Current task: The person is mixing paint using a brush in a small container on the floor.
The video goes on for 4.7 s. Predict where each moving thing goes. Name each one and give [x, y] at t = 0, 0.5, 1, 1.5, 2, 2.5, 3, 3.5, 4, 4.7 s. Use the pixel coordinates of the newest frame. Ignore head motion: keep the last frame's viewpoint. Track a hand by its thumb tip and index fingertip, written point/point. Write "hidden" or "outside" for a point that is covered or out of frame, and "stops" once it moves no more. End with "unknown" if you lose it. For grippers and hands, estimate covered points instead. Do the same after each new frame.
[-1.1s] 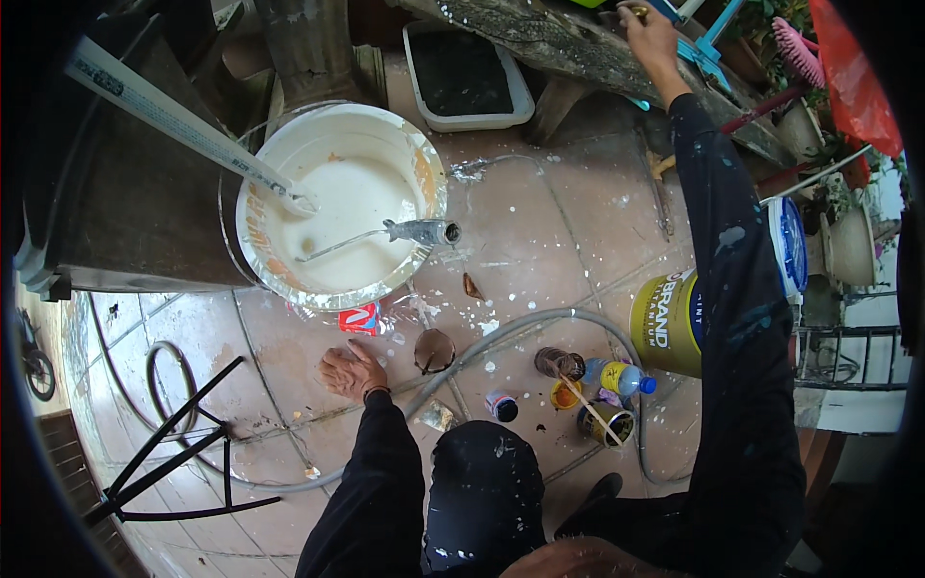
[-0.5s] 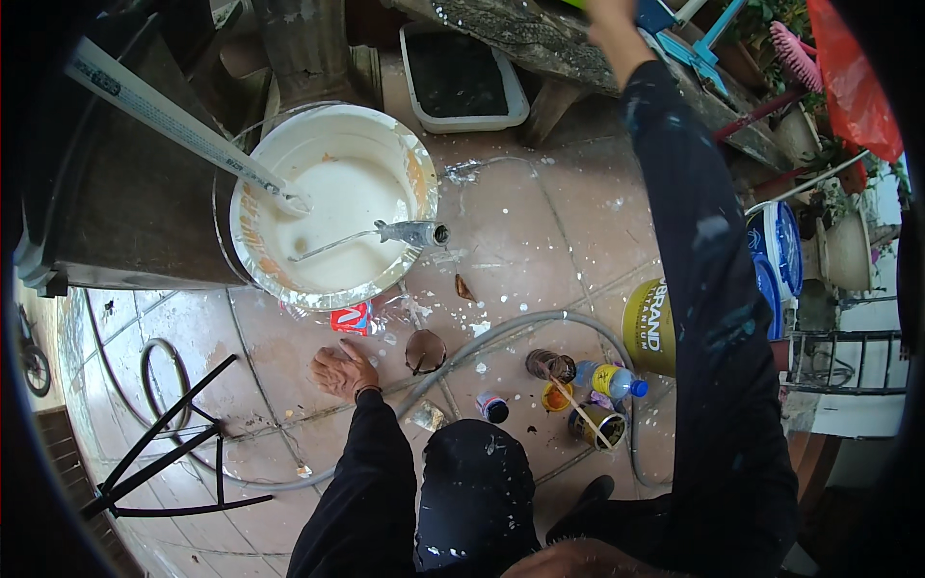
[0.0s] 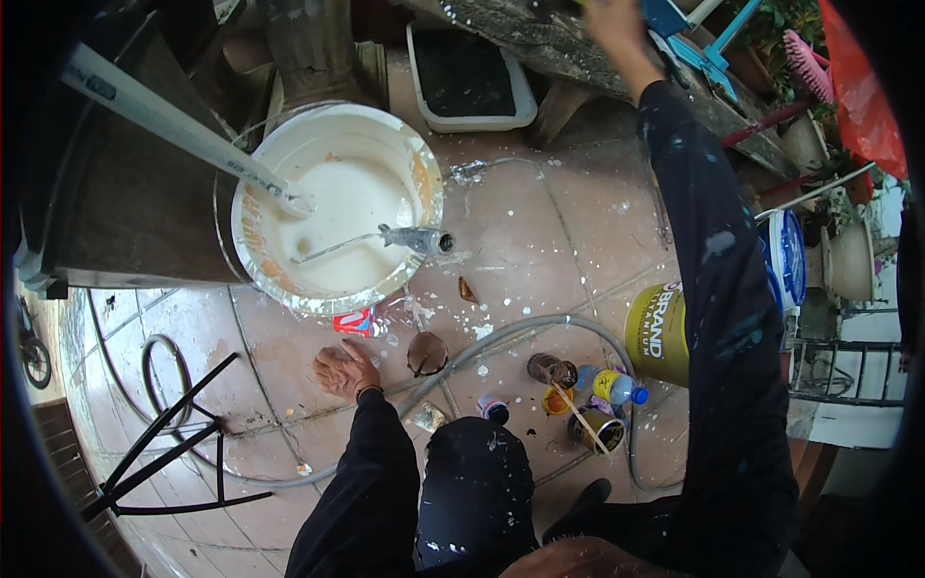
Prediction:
small paintbrush with black bristles: hidden hidden outside [600, 12] [616, 38] [636, 74] [779, 444] [673, 417] [669, 400] [691, 393]
left hand: [340, 347]/[325, 357] [345, 347]/[329, 356] [342, 349]/[328, 359] [337, 355]/[323, 365] [338, 351]/[325, 361] [340, 344]/[326, 353] [291, 339]/[287, 342] [716, 388]/[725, 361] [717, 367]/[731, 341] [722, 374]/[750, 349]
right hand: outside outside outside outside outside [637, 29]/[624, 38] [783, 463]/[791, 429] [682, 428]/[676, 420] [670, 406]/[669, 395] [685, 404]/[685, 396]

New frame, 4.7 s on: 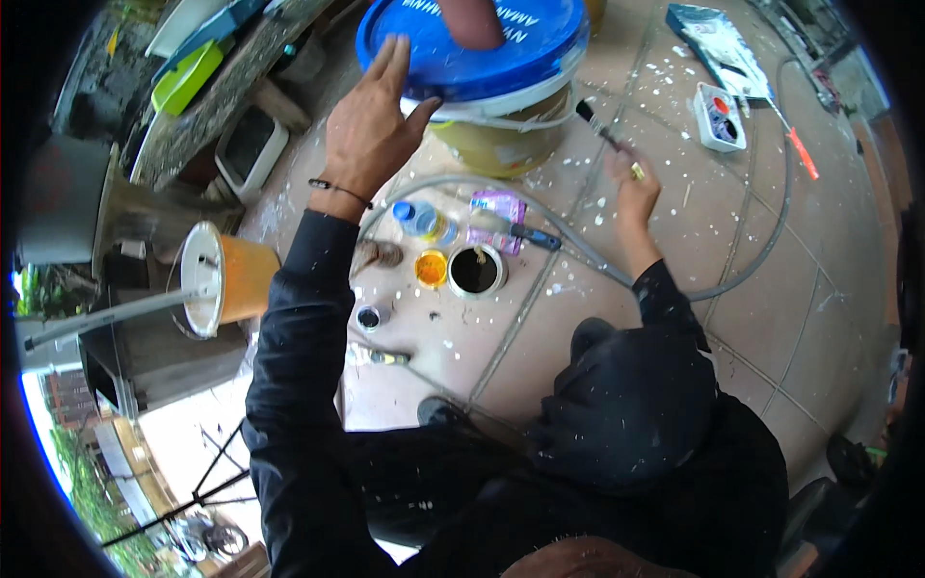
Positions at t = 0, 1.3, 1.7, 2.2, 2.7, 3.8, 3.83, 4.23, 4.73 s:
small paintbrush with black bristles: [610, 140] [556, 259] [569, 232] [817, 248] hidden hidden hidden hidden hidden
small open can of dark paint: [476, 270] [473, 277] [484, 272] [554, 272] hidden hidden hidden hidden hidden
left hand: [433, 100]/[413, 46] [492, 297]/[465, 261] [505, 300]/[471, 259] [457, 292]/[483, 254] unknown
right hand: [613, 158]/[612, 150] [488, 308]/[472, 235] [500, 299]/[483, 229] [574, 384]/[583, 108] unknown

